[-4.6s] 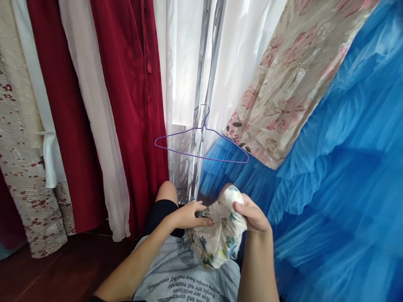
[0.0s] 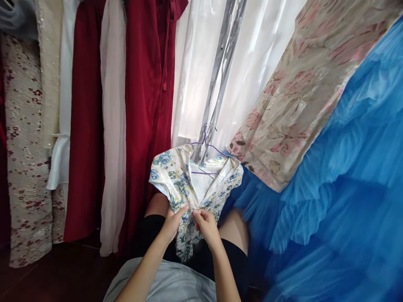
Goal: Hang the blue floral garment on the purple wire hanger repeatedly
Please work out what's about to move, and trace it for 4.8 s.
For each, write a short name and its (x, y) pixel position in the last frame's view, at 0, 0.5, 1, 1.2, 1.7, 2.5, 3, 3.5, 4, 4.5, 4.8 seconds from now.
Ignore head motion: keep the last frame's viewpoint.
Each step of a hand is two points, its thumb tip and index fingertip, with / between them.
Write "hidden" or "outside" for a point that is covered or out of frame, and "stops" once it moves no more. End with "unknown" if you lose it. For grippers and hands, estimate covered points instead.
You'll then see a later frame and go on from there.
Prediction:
blue floral garment: (192, 193) (196, 193) (199, 192) (199, 191) (196, 193) (195, 188) (196, 191) (192, 179) (193, 211) (198, 212) (218, 215)
left hand: (189, 203)/(186, 195) (190, 204)/(185, 194) (195, 215)/(202, 207) (202, 216)/(207, 216) (201, 211)/(206, 210) (206, 154)/(209, 152) (202, 154)/(213, 145) (153, 143)/(146, 137) (202, 182)/(201, 178) (214, 185)/(216, 177) (196, 217)/(189, 213)
right hand: (194, 207)/(195, 217) (201, 213)/(206, 222) (201, 214)/(204, 222) (206, 211)/(208, 220) (197, 215)/(197, 220) (203, 206)/(206, 213) (203, 156)/(207, 163) (198, 179)/(202, 184) (192, 210)/(194, 202) (211, 193)/(211, 198) (238, 184)/(232, 186)

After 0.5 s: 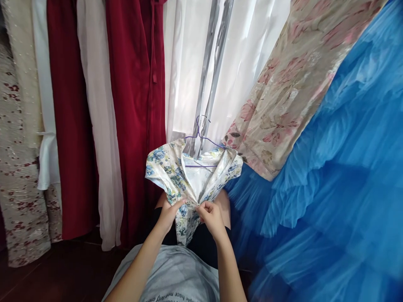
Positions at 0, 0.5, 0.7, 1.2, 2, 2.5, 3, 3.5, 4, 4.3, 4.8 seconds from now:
blue floral garment: (191, 187) (193, 186) (193, 185) (190, 187) (188, 182) (189, 185) (187, 174) (188, 205) (192, 205) (211, 207) (181, 193)
left hand: (185, 198)/(180, 189) (190, 208)/(196, 200) (197, 209)/(201, 208) (195, 204)/(201, 202) (198, 148)/(201, 145) (194, 148)/(205, 139) (145, 139)/(138, 133) (196, 176)/(195, 172) (207, 178)/(209, 170) (191, 210)/(184, 207) (156, 167)/(154, 166)
right hand: (196, 206)/(201, 214) (196, 207)/(199, 214) (200, 204)/(202, 212) (191, 208)/(192, 213) (197, 199)/(200, 205) (196, 150)/(200, 157) (191, 173)/(196, 177) (187, 203)/(189, 196) (203, 186)/(204, 191) (230, 176)/(224, 178) (208, 169)/(205, 162)

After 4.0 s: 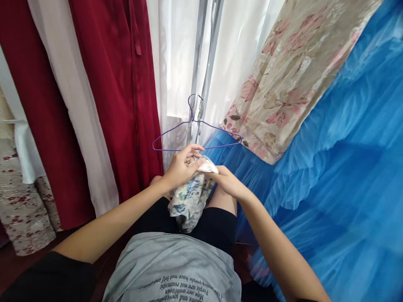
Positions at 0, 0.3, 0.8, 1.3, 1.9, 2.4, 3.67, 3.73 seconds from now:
blue floral garment: (191, 195) (211, 195) (179, 182) (183, 180) (185, 180) (188, 181) (191, 176) (191, 176)
left hand: (206, 165)/(208, 157) (190, 199)/(183, 196) (151, 157)/(148, 155) (154, 149)/(154, 149) (167, 128)/(168, 127) (171, 127)/(169, 133) (146, 144)/(149, 146) (144, 145)/(148, 146)
right hand: (202, 174)/(203, 179) (231, 162)/(224, 165) (206, 156)/(203, 149) (210, 156)/(206, 158) (207, 152)/(207, 156) (227, 158)/(232, 140) (233, 145)/(225, 146) (238, 143)/(229, 144)

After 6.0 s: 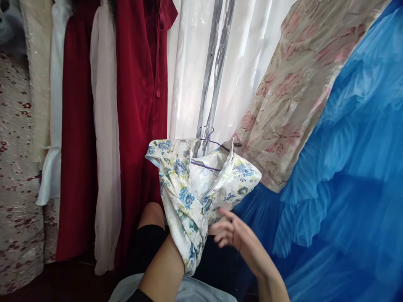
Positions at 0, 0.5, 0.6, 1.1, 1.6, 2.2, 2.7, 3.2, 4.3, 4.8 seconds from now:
blue floral garment: hidden (200, 200) (200, 201) (202, 189) (196, 200) (195, 196) (197, 198) (198, 192) (200, 196) (216, 217)
right hand: (235, 221)/(220, 212) (249, 173)/(247, 174) (254, 169)/(249, 175) (264, 156)/(260, 169) (233, 198)/(233, 200) (200, 220)/(202, 230) (201, 216)/(202, 226) (207, 153)/(206, 160) (198, 189)/(198, 194) (229, 207)/(222, 211)

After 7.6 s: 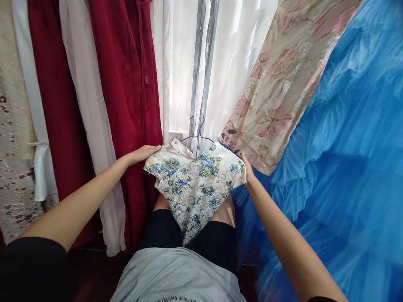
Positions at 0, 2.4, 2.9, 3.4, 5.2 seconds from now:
blue floral garment: (194, 183) (173, 186) (181, 184) (181, 186) (183, 180)

